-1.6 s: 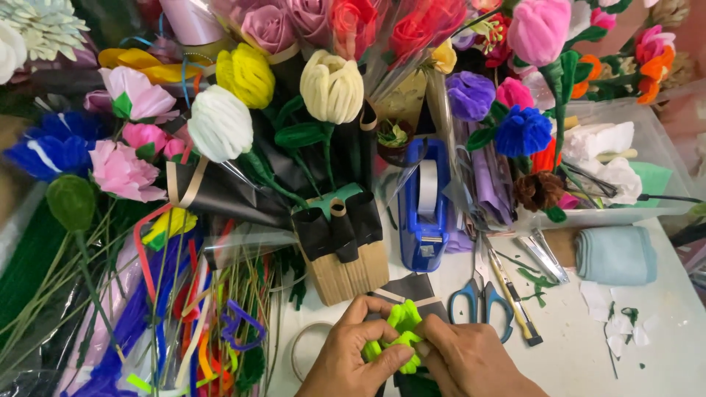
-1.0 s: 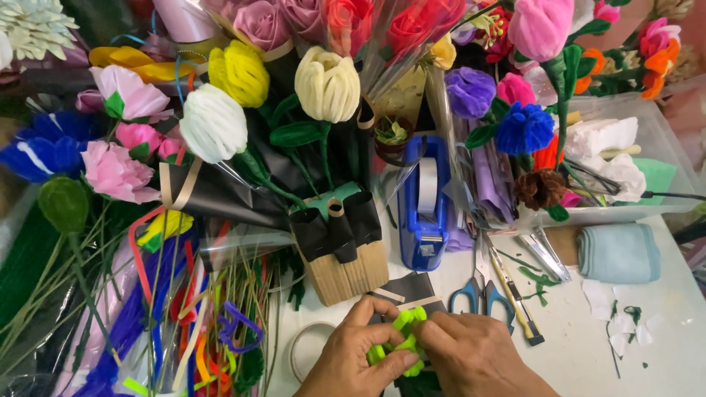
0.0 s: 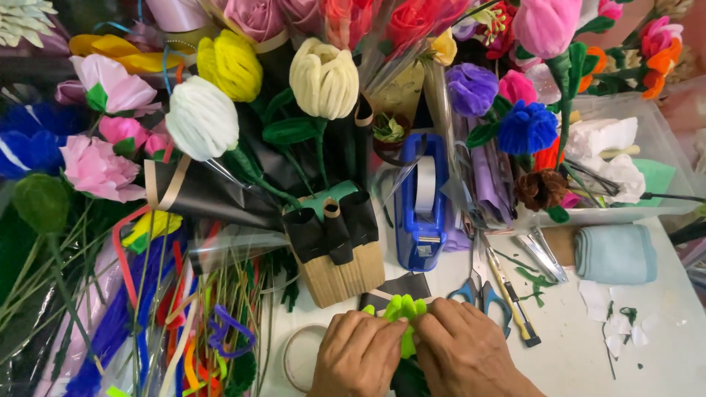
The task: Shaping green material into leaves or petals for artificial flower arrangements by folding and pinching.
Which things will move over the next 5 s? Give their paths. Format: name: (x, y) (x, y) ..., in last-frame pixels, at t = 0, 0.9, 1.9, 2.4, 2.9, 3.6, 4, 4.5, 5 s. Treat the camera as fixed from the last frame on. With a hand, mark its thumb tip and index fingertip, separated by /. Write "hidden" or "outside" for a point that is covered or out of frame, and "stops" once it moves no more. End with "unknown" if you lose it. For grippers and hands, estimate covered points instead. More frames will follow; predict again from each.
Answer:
neon green pipe-cleaner flower with dark green stem and leaf: (405, 321) (406, 333) (397, 340) (403, 350) (404, 361) (402, 345) (401, 336) (405, 340) (404, 333)
left hand: (404, 325)/(403, 324) (403, 343)/(397, 344) (401, 352)/(397, 362) (409, 354)/(400, 353) (406, 348)/(402, 347) (401, 342)/(398, 340) (397, 358)/(399, 329) (403, 359)/(407, 333) (401, 350)/(402, 326)
right hand: (417, 329)/(420, 332) (413, 342)/(422, 348) (403, 366)/(418, 369) (414, 350)/(417, 360) (415, 346)/(422, 364) (417, 351)/(417, 341) (420, 338)/(419, 339) (417, 348)/(431, 350) (413, 345)/(431, 347)

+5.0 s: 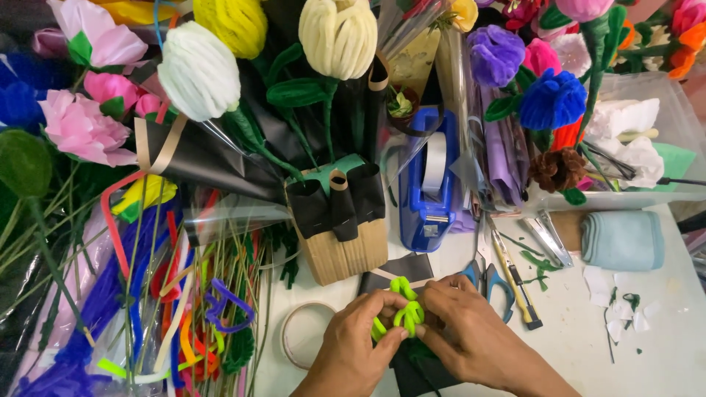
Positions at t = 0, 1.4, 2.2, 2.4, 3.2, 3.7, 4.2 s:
right hand: (415, 328)/(434, 330) (412, 329)/(429, 327) (412, 325)/(424, 323) (415, 321)/(419, 318) (406, 322)/(418, 321) (415, 317)/(418, 319) (416, 312)/(418, 313)

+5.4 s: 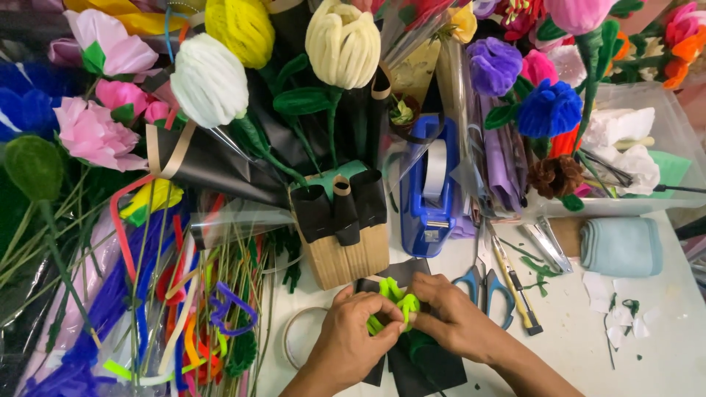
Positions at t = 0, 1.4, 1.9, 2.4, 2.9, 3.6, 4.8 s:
neon green pipe-cleaner flower with dark green stem and leaf: (402, 308) (405, 312) (404, 321) (409, 325) (411, 331) (405, 325) (400, 317)
left hand: (402, 324)/(397, 322) (401, 323)/(393, 318) (409, 329)/(400, 319) (414, 340)/(401, 341) (431, 358)/(415, 343) (411, 340)/(395, 340) (404, 337)/(403, 327)
right hand: (404, 315)/(416, 319) (408, 320)/(413, 325) (407, 313)/(413, 320) (413, 312)/(432, 323) (412, 313)/(433, 328) (424, 326)/(415, 323) (423, 334)/(426, 327)

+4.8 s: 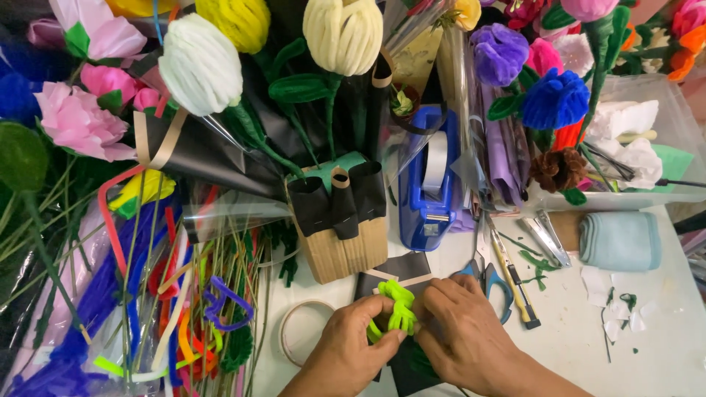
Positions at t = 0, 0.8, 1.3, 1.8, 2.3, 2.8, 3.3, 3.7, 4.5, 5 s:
neon green pipe-cleaner flower with dark green stem and leaf: (398, 312) (406, 299) (405, 290) (407, 291) (401, 288) (398, 288) (398, 289) (402, 287) (403, 303) (405, 311)
left hand: (402, 333)/(400, 323) (407, 320)/(407, 295) (407, 304)/(405, 282) (407, 313)/(407, 280) (399, 306)/(398, 275) (398, 299)/(400, 280) (400, 300)/(396, 283) (408, 307)/(408, 287) (408, 315)/(412, 305) (411, 325)/(422, 313)
right hand: (421, 329)/(424, 323) (425, 315)/(430, 314) (423, 304)/(428, 310) (432, 300)/(422, 306) (424, 305)/(415, 309) (432, 301)/(411, 302) (433, 315)/(402, 305) (435, 314)/(409, 301) (417, 317)/(419, 319) (418, 314)/(420, 326)

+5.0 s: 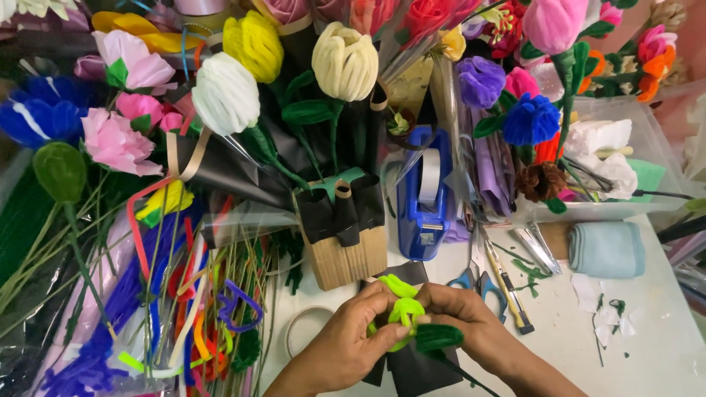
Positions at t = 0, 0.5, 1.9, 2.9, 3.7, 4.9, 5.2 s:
neon green pipe-cleaner flower with dark green stem and leaf: (404, 312) (406, 312) (412, 294) (395, 311) (394, 322) (400, 312) (399, 321)
left hand: (409, 323)/(420, 314) (410, 324)/(418, 321) (419, 316)/(412, 299) (396, 312)/(395, 317) (392, 316)/(398, 327) (389, 315)/(393, 311) (390, 320)/(403, 311)
right hand: (416, 315)/(419, 327) (415, 322)/(415, 331) (422, 305)/(420, 312) (409, 319)/(404, 331) (409, 327)/(413, 340) (437, 337)/(436, 336) (439, 334)/(437, 335)

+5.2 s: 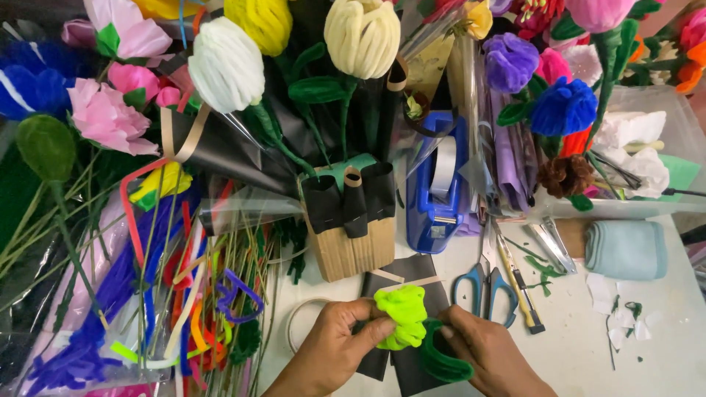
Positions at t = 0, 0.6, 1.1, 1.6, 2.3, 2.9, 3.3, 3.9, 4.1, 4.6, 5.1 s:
neon green pipe-cleaner flower with dark green stem and leaf: (403, 318) (391, 299) (393, 296) (393, 304) (417, 306) (421, 304) (422, 310) (423, 313) (421, 312) (418, 317) (416, 322)
left hand: (395, 319)/(408, 309) (397, 314)/(398, 288) (396, 302)/(400, 286) (392, 312)/(399, 297) (386, 302)/(410, 290) (419, 326)/(414, 308) (414, 322)/(414, 321) (418, 320)/(416, 321) (413, 316)/(415, 316) (415, 317)/(413, 322) (406, 333)/(403, 321)
right hand: (443, 331)/(440, 332) (440, 329)/(428, 325) (441, 338)/(429, 328) (449, 326)/(430, 315) (434, 315)/(427, 318) (435, 323)/(424, 322) (442, 322)/(430, 328) (432, 319)/(432, 336) (429, 324)/(436, 341) (427, 324)/(430, 335) (430, 324)/(437, 339)

